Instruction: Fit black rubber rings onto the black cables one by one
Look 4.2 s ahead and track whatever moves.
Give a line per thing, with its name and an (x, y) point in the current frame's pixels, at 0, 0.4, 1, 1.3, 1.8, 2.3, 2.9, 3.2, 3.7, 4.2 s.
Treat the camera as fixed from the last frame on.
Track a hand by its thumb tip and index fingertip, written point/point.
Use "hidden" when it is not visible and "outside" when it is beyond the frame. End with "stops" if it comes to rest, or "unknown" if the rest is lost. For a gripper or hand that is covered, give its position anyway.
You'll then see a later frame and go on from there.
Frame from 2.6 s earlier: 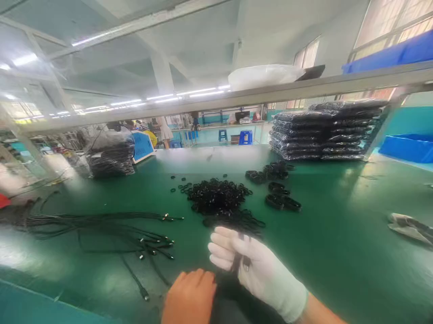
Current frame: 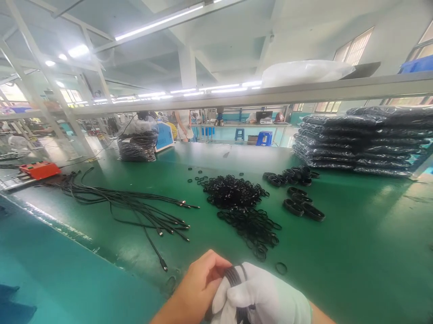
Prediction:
black cable: (237, 290) (236, 290) (249, 299) (236, 288) (238, 268) (239, 270) (264, 235) (270, 229) (254, 231) (258, 244)
black rubber ring: hidden hidden hidden hidden hidden hidden hidden (230, 217) (236, 234) (242, 255)
left hand: (227, 279)/(232, 275) (224, 282)/(235, 282) (240, 288)/(251, 289) (231, 265)/(242, 278) (228, 254)/(242, 265) (232, 255)/(229, 253) (218, 223)/(220, 225) (224, 221)/(227, 221) (238, 231)/(233, 239) (237, 265)/(234, 269)
right hand: (233, 299)/(216, 308) (235, 317)/(224, 323) (263, 303)/(240, 295) (266, 241)/(243, 235) (244, 292)/(218, 257) (233, 288)/(218, 278) (258, 223)/(253, 220) (262, 215)/(261, 213) (241, 234)/(242, 223) (252, 269)/(242, 253)

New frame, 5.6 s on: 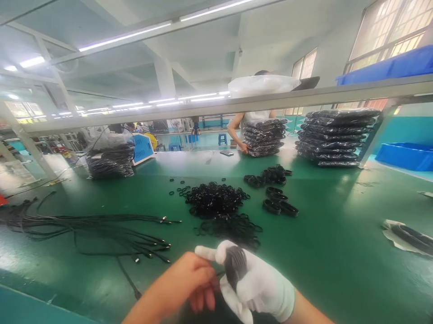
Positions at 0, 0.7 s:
black cable: (235, 266) (223, 271)
left hand: (215, 275)/(215, 291) (207, 257)/(223, 252)
right hand: (244, 299)/(224, 258) (228, 255)/(211, 270)

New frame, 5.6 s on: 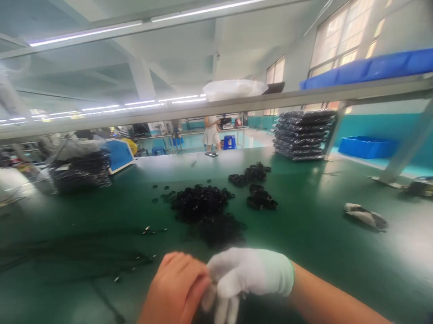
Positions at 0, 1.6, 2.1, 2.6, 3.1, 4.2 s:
black cable: (212, 288) (222, 294) (212, 311) (211, 289) (219, 272) (212, 284)
left hand: (205, 281)/(206, 289) (192, 265)/(195, 284) (199, 284)/(193, 289) (198, 317)/outside (180, 291)/(187, 291) (190, 320)/outside
right hand: (214, 288)/(198, 292) (215, 289)/(184, 288) outside (199, 286)/(186, 282) (214, 251)/(198, 243) (201, 273)/(193, 265)

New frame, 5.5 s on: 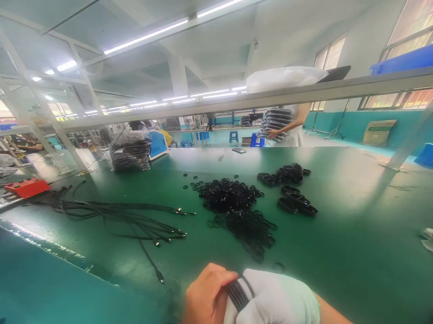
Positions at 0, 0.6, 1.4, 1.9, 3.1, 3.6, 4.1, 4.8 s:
black cable: (238, 293) (234, 300) (234, 272) (231, 285) (247, 245) (245, 251) (239, 253) (236, 258)
black rubber ring: hidden hidden hidden hidden (216, 236) (220, 243) (224, 251) (219, 261)
left hand: (225, 285)/(237, 272) (226, 277)/(237, 289) (228, 266)/(229, 250) (217, 275)/(233, 260) (216, 233)/(214, 241) unknown
right hand: outside (260, 241)/(235, 272) (224, 295)/(214, 288) (224, 301)/(214, 304) (231, 247)/(232, 238) (246, 274)/(238, 261) (232, 272)/(223, 245) (238, 286)/(223, 258)

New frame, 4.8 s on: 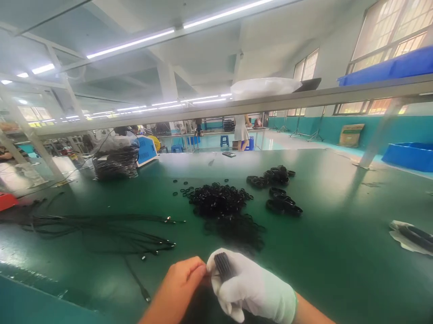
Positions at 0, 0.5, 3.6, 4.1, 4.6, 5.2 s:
black cable: (224, 268) (236, 271) hidden hidden hidden (306, 203)
black cable: hidden hidden (143, 243) (137, 248) (162, 251) (229, 291)
black rubber ring: (208, 273) (219, 271) hidden hidden hidden hidden
left hand: (207, 270)/(208, 291) (210, 274)/(211, 270) (145, 244)/(145, 238) (141, 250)/(142, 244) (160, 249)/(160, 253) (222, 278)/(226, 289)
right hand: (226, 299)/(211, 270) (242, 298)/(220, 260) unknown

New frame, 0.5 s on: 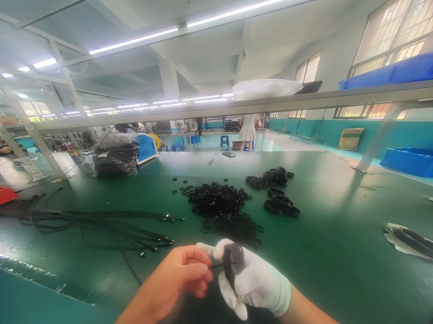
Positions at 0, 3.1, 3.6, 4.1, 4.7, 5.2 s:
black cable: (233, 265) hidden hidden hidden (303, 202) (303, 202)
black cable: hidden (141, 239) (136, 243) (160, 245) (226, 284) (232, 238)
left hand: (208, 268)/(209, 265) (143, 240)/(144, 234) (140, 245)/(141, 240) (159, 244)/(159, 248) (219, 272)/(223, 283) (193, 257)/(198, 257)

